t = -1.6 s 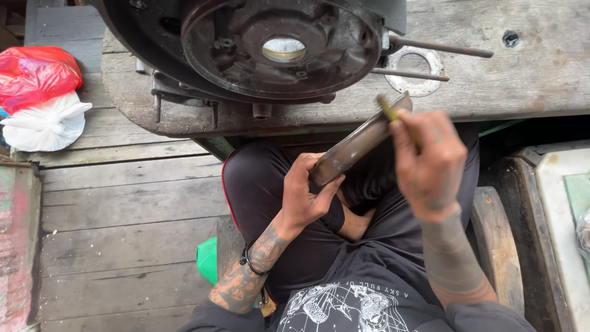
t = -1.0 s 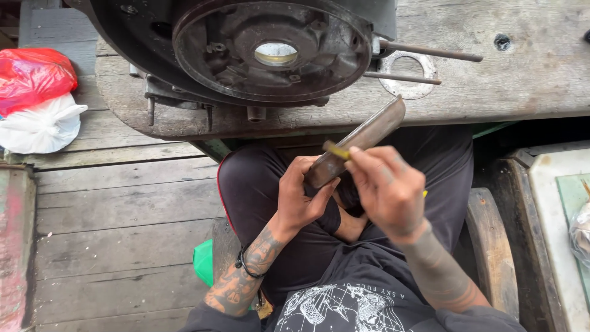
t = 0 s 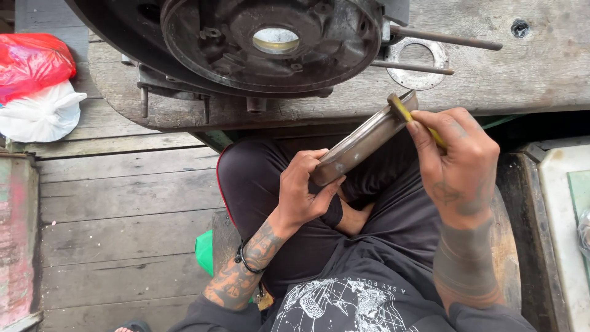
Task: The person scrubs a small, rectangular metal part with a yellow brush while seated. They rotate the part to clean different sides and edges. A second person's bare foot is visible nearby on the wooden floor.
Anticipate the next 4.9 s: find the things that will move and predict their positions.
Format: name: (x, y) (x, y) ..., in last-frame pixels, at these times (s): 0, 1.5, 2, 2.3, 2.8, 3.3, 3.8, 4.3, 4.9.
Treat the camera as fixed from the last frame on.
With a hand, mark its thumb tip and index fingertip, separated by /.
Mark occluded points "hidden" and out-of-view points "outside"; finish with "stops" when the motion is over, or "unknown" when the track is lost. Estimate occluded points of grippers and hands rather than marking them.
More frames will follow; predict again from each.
yellow wire brush: (434, 136) (382, 173) (400, 155) (410, 146) (377, 183) (396, 184) (434, 145) (417, 169) (457, 136)
right hand: (413, 120)/(412, 115) (355, 164)/(350, 160) (376, 140)/(377, 135) (391, 132)/(393, 128) (351, 174)/(347, 172) (364, 170)/(361, 166) (410, 126)/(409, 124) (381, 158)/(382, 156) (426, 114)/(431, 116)

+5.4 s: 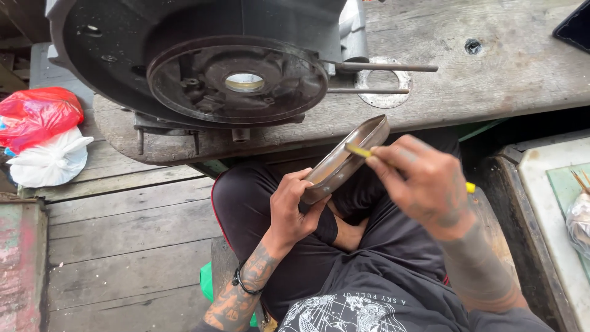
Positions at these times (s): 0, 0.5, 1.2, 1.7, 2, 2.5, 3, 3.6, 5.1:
rectangular metal cover: (345, 160) (348, 162) (348, 162) (344, 161) (342, 158) (352, 165) (357, 163) (327, 196) (322, 193)
yellow wire brush: (409, 167) (430, 154) (411, 177) (413, 146) (394, 170) (374, 182) (391, 169) (373, 203) (388, 176)
left hand: (327, 196)/(311, 186) (329, 196)/(315, 189) (327, 196)/(316, 188) (330, 193)/(310, 183) (327, 190)/(307, 180) (330, 197)/(313, 191) (332, 192)/(318, 175) (343, 216)/(295, 155) (311, 164)/(319, 174)
right hand: (369, 160)/(372, 154) (394, 142)/(398, 143) (374, 166)/(373, 167) (391, 132)/(393, 135) (365, 159)/(365, 164) (386, 155)/(365, 145) (393, 169)/(387, 142) (337, 215)/(353, 193) (355, 183)/(364, 183)

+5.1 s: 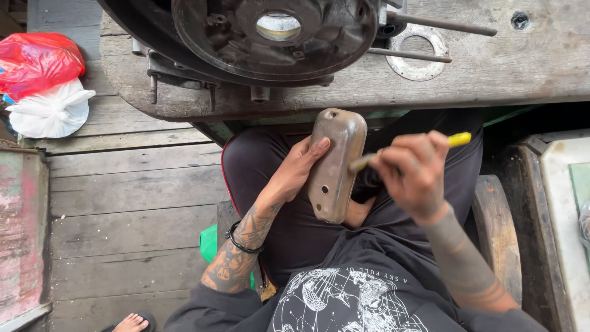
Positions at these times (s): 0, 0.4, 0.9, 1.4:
rectangular metal cover: (336, 165) (339, 176) stops
yellow wire brush: (409, 152) (384, 182) (417, 143) (369, 205)
left hand: (327, 134)/(334, 146) (330, 143)/(338, 155) (331, 138)/(341, 153) (332, 141)/(336, 158)
right hand: (373, 156)/(382, 158) (358, 186)/(362, 193) (383, 143)/(391, 145) (333, 228)/(341, 229)

